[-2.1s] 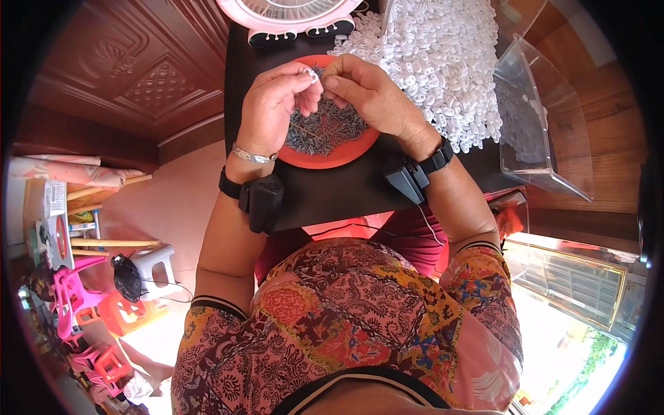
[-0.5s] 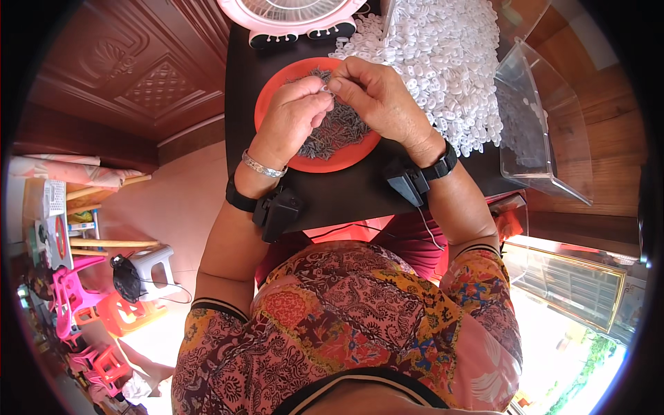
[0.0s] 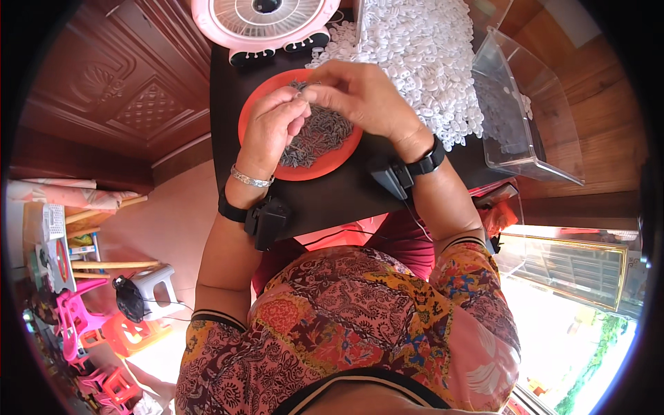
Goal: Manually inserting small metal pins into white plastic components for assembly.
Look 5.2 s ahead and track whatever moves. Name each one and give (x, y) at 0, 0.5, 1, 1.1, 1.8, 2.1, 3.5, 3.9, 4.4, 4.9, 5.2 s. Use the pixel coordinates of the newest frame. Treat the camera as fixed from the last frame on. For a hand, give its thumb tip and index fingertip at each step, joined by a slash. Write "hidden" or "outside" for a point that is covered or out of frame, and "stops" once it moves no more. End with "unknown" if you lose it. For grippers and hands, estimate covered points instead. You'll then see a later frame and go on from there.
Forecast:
small white plastic clip: (304, 98) (306, 95) (304, 93) (306, 93) (288, 85) (291, 89) (303, 94) (304, 93) (305, 95) stops
white oval plastic cap: hidden hidden hidden (355, 60) (307, 88) (304, 95) (310, 80) (306, 86) (305, 88) (304, 95) (304, 94)
small metal pin: (302, 90) hidden hidden hidden (291, 79) (295, 84) hidden hidden hidden hidden hidden
left hand: (301, 99)/(306, 115) (306, 96)/(308, 112) (306, 98)/(310, 113) (305, 97)/(311, 111) (286, 87)/(300, 96) (285, 91)/(299, 101) (303, 97)/(313, 107) (302, 96)/(313, 106) (294, 91)/(311, 97) (291, 89)/(310, 98) (286, 89)/(306, 97)
right hand: (317, 87)/(322, 81) (392, 71)/(393, 63) (370, 57)/(370, 50) (357, 61)/(352, 52) (317, 88)/(305, 80) (312, 92)/(303, 89) (320, 78)/(309, 74) (315, 88)/(308, 83) (309, 107)/(308, 83) (302, 111)/(299, 84) (297, 112)/(298, 89)

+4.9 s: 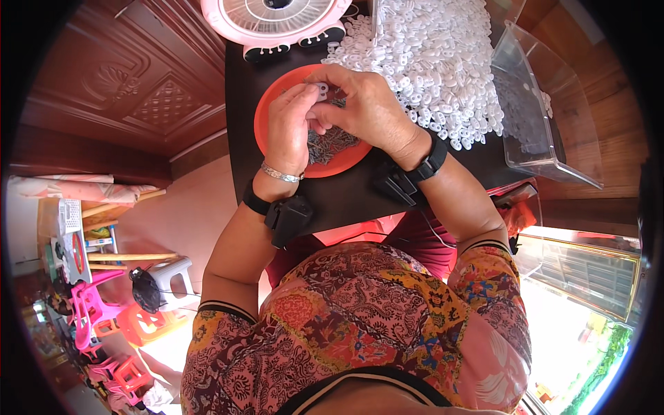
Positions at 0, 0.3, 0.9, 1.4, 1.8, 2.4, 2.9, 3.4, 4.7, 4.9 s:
small white plastic clip: (321, 95) (320, 95) (323, 93) (506, 41) hidden hidden hidden hidden hidden hidden
white oval plastic cap: (321, 90) (320, 90) (323, 91) (506, 41) hidden hidden hidden hidden hidden hidden
small white plastic clip: hidden hidden hidden hidden hidden hidden (408, 99) (336, 79) (291, 76) (300, 76)
left hand: (307, 85)/(327, 93) (302, 85)/(323, 92) (304, 86)/(325, 99) (309, 82)/(328, 95) (309, 81)/(326, 95) (308, 80)/(327, 92) (304, 75)/(322, 87) (330, 87)/(344, 92) (288, 79)/(295, 91) (297, 79)/(307, 89)
right hand: (319, 107)/(315, 80) (314, 108)/(314, 85) (318, 102)/(319, 84) (487, 33)/(493, 24) (396, 100)/(399, 93) (410, 110)/(413, 106) (410, 105)/(409, 100) (346, 80)/(347, 76) (326, 107)/(332, 103) (326, 81)/(324, 82)

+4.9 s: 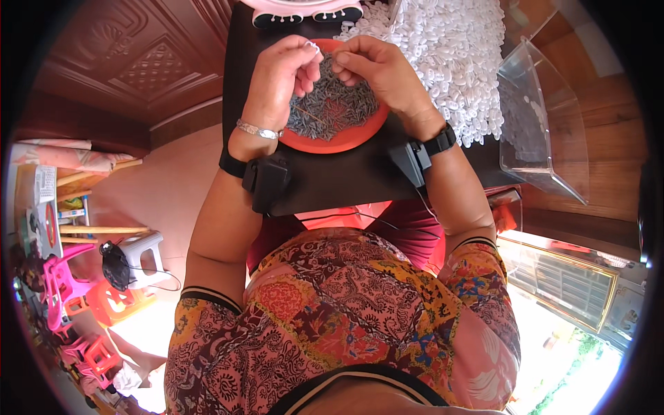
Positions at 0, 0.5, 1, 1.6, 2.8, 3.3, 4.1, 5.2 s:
small white plastic clip: (313, 47) (334, 60) (332, 60) hidden (331, 59) (329, 59) (334, 66) (330, 67)
white oval plastic cap: hidden hidden hidden hidden hidden (369, 38) (345, 53) (333, 59)
left hand: (310, 49)/(318, 61) (333, 61)/(338, 77) (333, 61)/(336, 78) (335, 70)/(337, 84) (332, 61)/(334, 76) (326, 61)/(334, 75) (332, 65)/(339, 81) (320, 57)/(334, 66)
right hand: (339, 57)/(335, 58) (344, 44)/(341, 52) (340, 48)/(338, 57) (335, 60)/(341, 65) (404, 57)/(407, 53) (377, 38)/(372, 34) (352, 52)/(348, 47) (335, 77)/(335, 51)

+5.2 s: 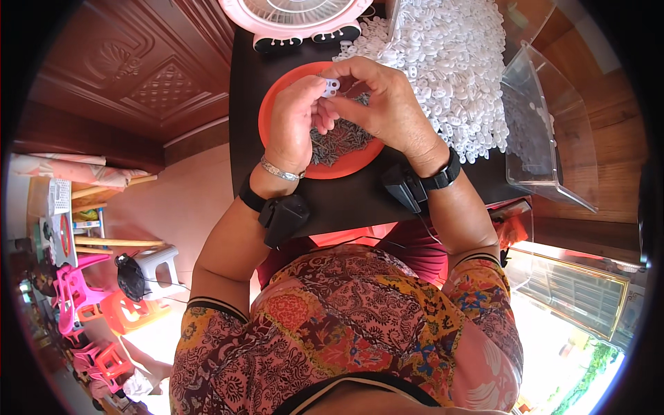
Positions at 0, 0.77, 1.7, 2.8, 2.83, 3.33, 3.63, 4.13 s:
small white plastic clip: hidden hidden hidden (420, 107) (419, 108) (365, 86) (326, 71) (306, 68)
left hand: (319, 82)/(333, 90) (312, 83)/(330, 95) (315, 63)/(325, 69) (313, 60)/(326, 66) (313, 60)/(326, 67) (335, 73)/(351, 93) (314, 67)/(330, 82) (301, 69)/(315, 78)
right hand: (335, 102)/(333, 76) (322, 102)/(324, 84) (451, 13)/outside (414, 107)/(418, 103) (414, 108)/(418, 105) (381, 92)/(381, 82) (334, 81)/(327, 64) (339, 93)/(334, 77)

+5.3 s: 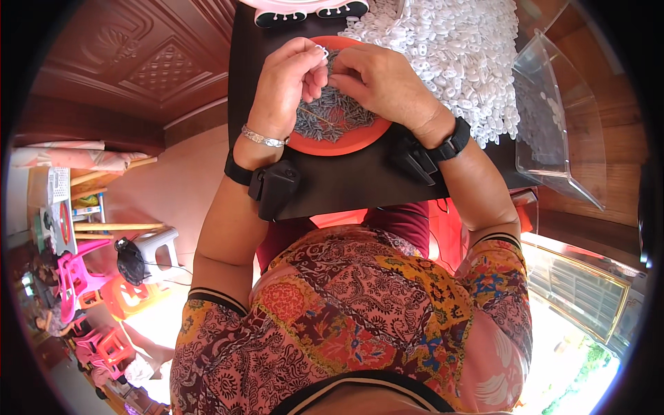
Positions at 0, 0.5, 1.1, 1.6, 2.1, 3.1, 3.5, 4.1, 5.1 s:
small white plastic clip: (323, 52) (328, 56) (329, 57) (329, 57) (334, 60) hidden hidden hidden (328, 60)
left hand: (317, 49)/(323, 64) (323, 53)/(328, 68) (324, 59)/(328, 72) (326, 57)/(330, 71) (332, 60)/(335, 72) (336, 63)/(335, 75) (333, 62)/(334, 74) (334, 65)/(335, 76) (326, 58)/(329, 74)
right hand: (341, 80)/(345, 76) (342, 61)/(346, 66) (344, 53)/(341, 59) (342, 54)/(337, 53) (342, 52)/(341, 58) (340, 60)/(342, 66) (340, 57)/(343, 63) (339, 62)/(342, 66) (344, 52)/(342, 54)

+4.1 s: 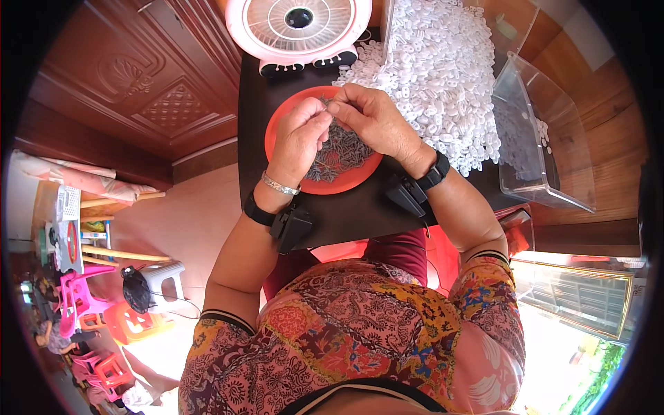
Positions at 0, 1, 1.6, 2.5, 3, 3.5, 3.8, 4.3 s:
small white plastic clip: hidden (323, 109) hidden hidden (315, 100) (319, 102) (312, 98) (307, 97)
small metal pin: (327, 105) (327, 104) (327, 106) hidden hidden (322, 97) (315, 91) (309, 90)
left hand: (328, 113)/(329, 122) (321, 107)/(324, 121) (326, 109)/(327, 123) (330, 113)/(333, 125) (310, 99)/(318, 108) (313, 101)/(321, 110) (305, 97)/(319, 105) (298, 98)/(313, 106)
right hand: (332, 110)/(335, 113) (336, 101)/(334, 103) (334, 107)/(338, 111) (332, 109)/(339, 111) (388, 81)/(384, 72) (387, 78)/(382, 71) (340, 102)/(333, 94) (331, 113)/(321, 101)

